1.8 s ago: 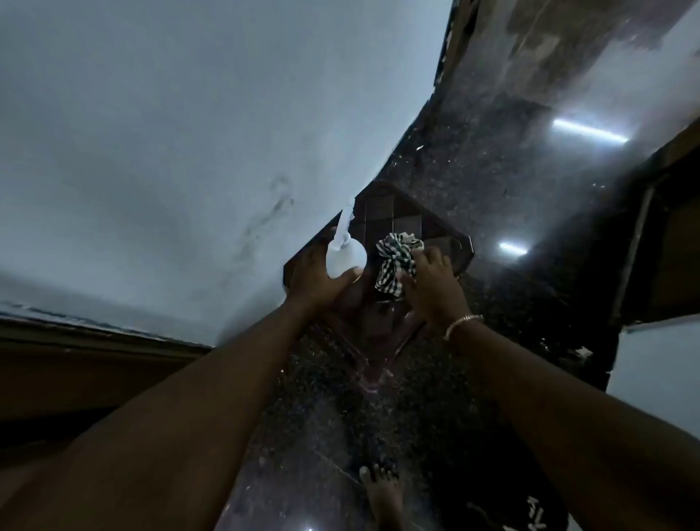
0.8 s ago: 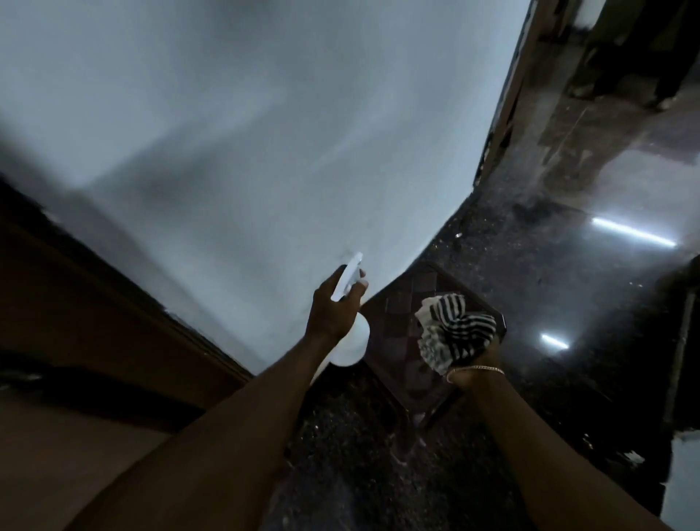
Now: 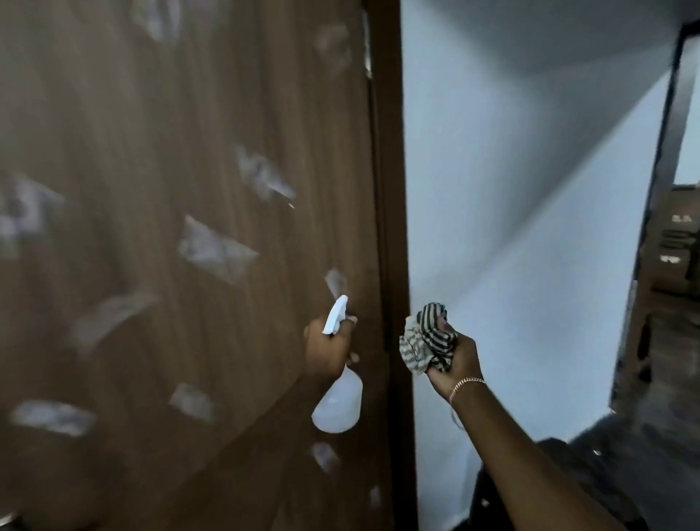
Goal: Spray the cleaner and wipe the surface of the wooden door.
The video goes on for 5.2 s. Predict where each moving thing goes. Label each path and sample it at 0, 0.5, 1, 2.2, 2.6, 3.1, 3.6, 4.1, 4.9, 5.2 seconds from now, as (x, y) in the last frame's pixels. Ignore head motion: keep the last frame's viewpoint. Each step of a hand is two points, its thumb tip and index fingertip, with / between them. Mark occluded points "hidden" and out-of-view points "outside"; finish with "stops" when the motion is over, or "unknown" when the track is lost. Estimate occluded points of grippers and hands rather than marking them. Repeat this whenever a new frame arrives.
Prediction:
white translucent spray bottle: (339, 383) (33, 273) outside outside outside outside outside outside (124, 67) (180, 80)
black and white checked cloth: (427, 338) (257, 207) (153, 60) outside outside outside outside outside outside outside
left hand: (349, 321)/(352, 330) (24, 161)/(33, 200) outside outside outside outside outside outside outside outside
right hand: (434, 318)/(418, 318) (259, 177)/(248, 170) (142, 7)/(144, 18) outside outside outside outside outside outside outside

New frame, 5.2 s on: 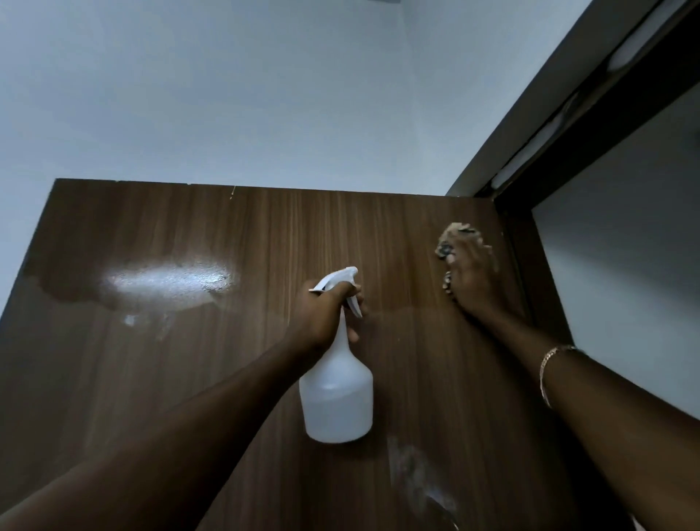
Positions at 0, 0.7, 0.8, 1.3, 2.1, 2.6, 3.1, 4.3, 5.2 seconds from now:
white translucent spray bottle: (337, 376) (374, 358) (376, 362) (378, 385) (362, 497) (298, 495) (209, 530) outside outside
black and white checked cloth: (459, 246) (406, 229) (430, 279) (496, 322) (477, 346) (414, 309) (355, 310) (257, 336) (73, 300)
left hand: (349, 289)/(359, 301) (374, 279)/(382, 286) (375, 283)/(385, 292) (381, 302)/(391, 314) (358, 385)/(367, 401) (301, 383)/(311, 399) (225, 405)/(233, 423) (55, 432)/(49, 469) outside
right hand: (454, 262)/(449, 241) (400, 248)/(391, 229) (427, 298)/(412, 277) (490, 341)/(477, 314) (469, 367)/(460, 335) (404, 331)/(395, 302) (340, 335)/(331, 303) (245, 378)/(233, 332) (51, 337)/(33, 311)

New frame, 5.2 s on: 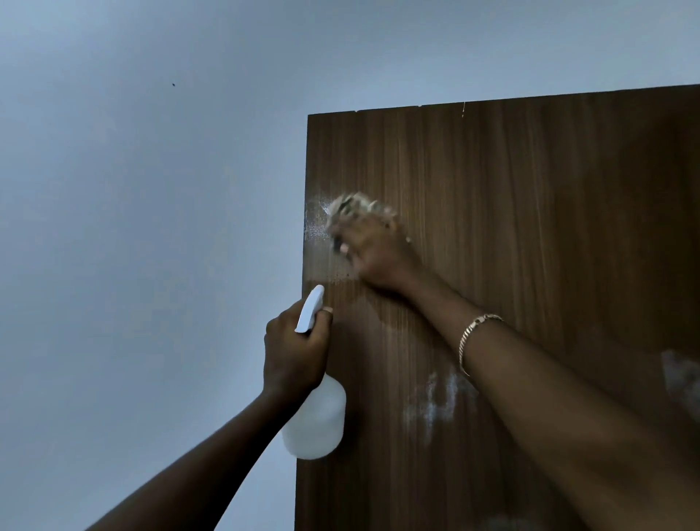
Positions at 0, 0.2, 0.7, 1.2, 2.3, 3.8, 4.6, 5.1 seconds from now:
white translucent spray bottle: (318, 396) (299, 397) (273, 430) (274, 474) (419, 526) outside outside outside
black and white checked cloth: (359, 219) (384, 233) (385, 265) (396, 299) (480, 381) outside outside outside
left hand: (320, 304)/(317, 331) (304, 304)/(302, 330) (283, 332)/(285, 348) (288, 372)/(290, 391) (432, 422)/(446, 434) (680, 446)/(692, 475) outside outside
right hand: (349, 248)/(331, 228) (383, 263)/(358, 240) (383, 300)/(358, 267) (385, 332)/(372, 297) (488, 428)/(459, 384) outside outside outside

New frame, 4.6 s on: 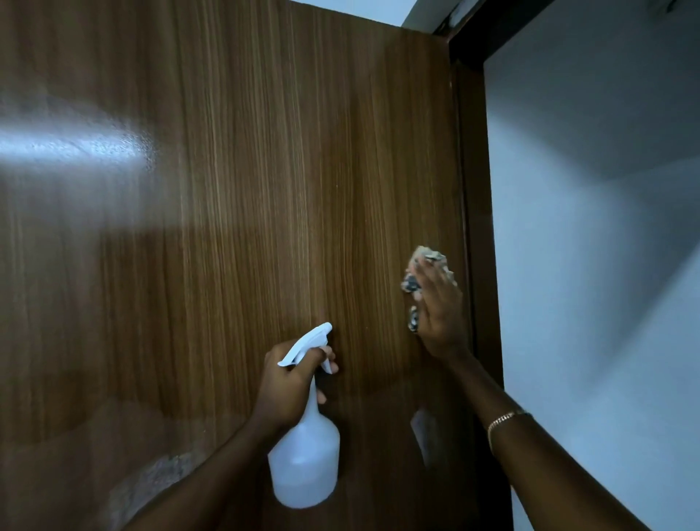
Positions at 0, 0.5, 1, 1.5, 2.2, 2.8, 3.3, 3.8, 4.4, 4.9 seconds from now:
white translucent spray bottle: (306, 438) (310, 453) (337, 521) outside outside outside outside outside outside outside
black and white checked cloth: (427, 276) (433, 363) (447, 420) (442, 385) (316, 480) (299, 425) (158, 529) outside (22, 530) outside
left hand: (322, 347)/(333, 361) (325, 361)/(335, 377) (343, 422)/(355, 433) (339, 490)/(344, 505) (250, 500)/(262, 514) outside outside outside outside outside
right hand: (419, 293)/(417, 264) (424, 387)/(422, 354) (435, 440)/(441, 401) (435, 394)/(445, 366) (324, 511)/(304, 477) (298, 445)/(292, 408) outside/(139, 529) outside outside outside

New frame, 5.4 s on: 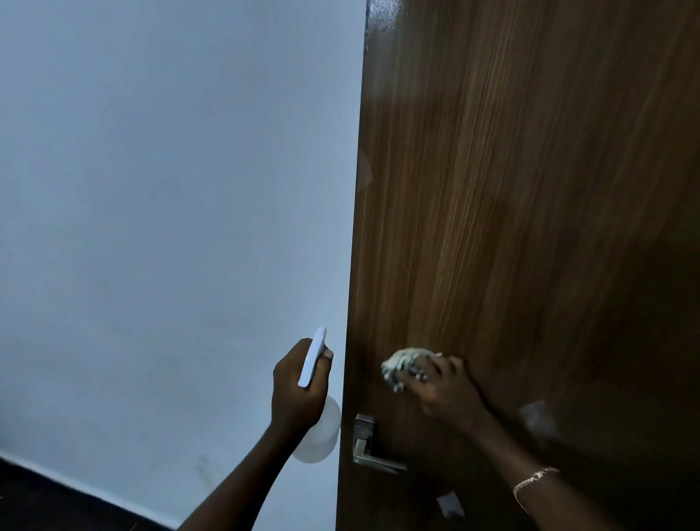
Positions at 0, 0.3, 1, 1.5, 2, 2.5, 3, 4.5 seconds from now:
white translucent spray bottle: (320, 416) (331, 415) (376, 432) (438, 467) (488, 518) outside outside outside
black and white checked cloth: (407, 367) (356, 358) (440, 411) (513, 425) (580, 436) (619, 462) outside outside
left hand: (323, 351)/(330, 357) (332, 349)/(341, 356) (387, 367)/(394, 363) (449, 398)/(459, 392) (505, 452)/(511, 451) (563, 475)/(569, 484) (586, 477)/(592, 481) (609, 498)/(617, 505)
right hand: (419, 388)/(399, 364) (358, 386)/(339, 360) (453, 448)/(433, 416) (523, 457)/(507, 420) (574, 457)/(573, 421) (617, 485)/(608, 447) (688, 485)/outside outside

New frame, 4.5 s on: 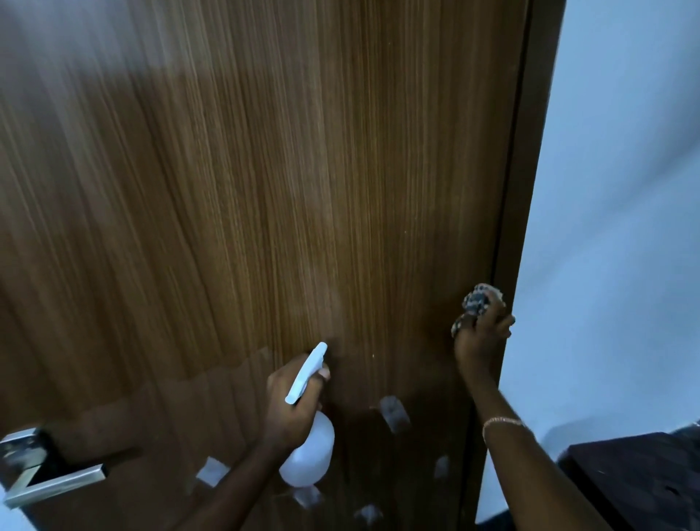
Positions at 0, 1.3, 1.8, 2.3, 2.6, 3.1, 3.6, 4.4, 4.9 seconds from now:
white translucent spray bottle: (311, 438) (221, 519) outside outside outside outside outside outside outside
black and white checked cloth: (480, 304) (346, 381) (271, 387) (207, 408) (86, 425) (83, 413) outside (25, 482) (12, 460)
left hand: (316, 365)/(327, 369) (238, 439)/(248, 441) (163, 462)/(176, 460) (70, 512)/(79, 491) outside outside outside outside outside
right hand: (469, 321)/(485, 296) (342, 402)/(338, 369) (269, 411)/(257, 379) (215, 430)/(197, 405) (124, 447)/(78, 437) (124, 426)/(65, 416) (2, 512)/outside (53, 495)/(55, 488) (74, 452)/(43, 458)

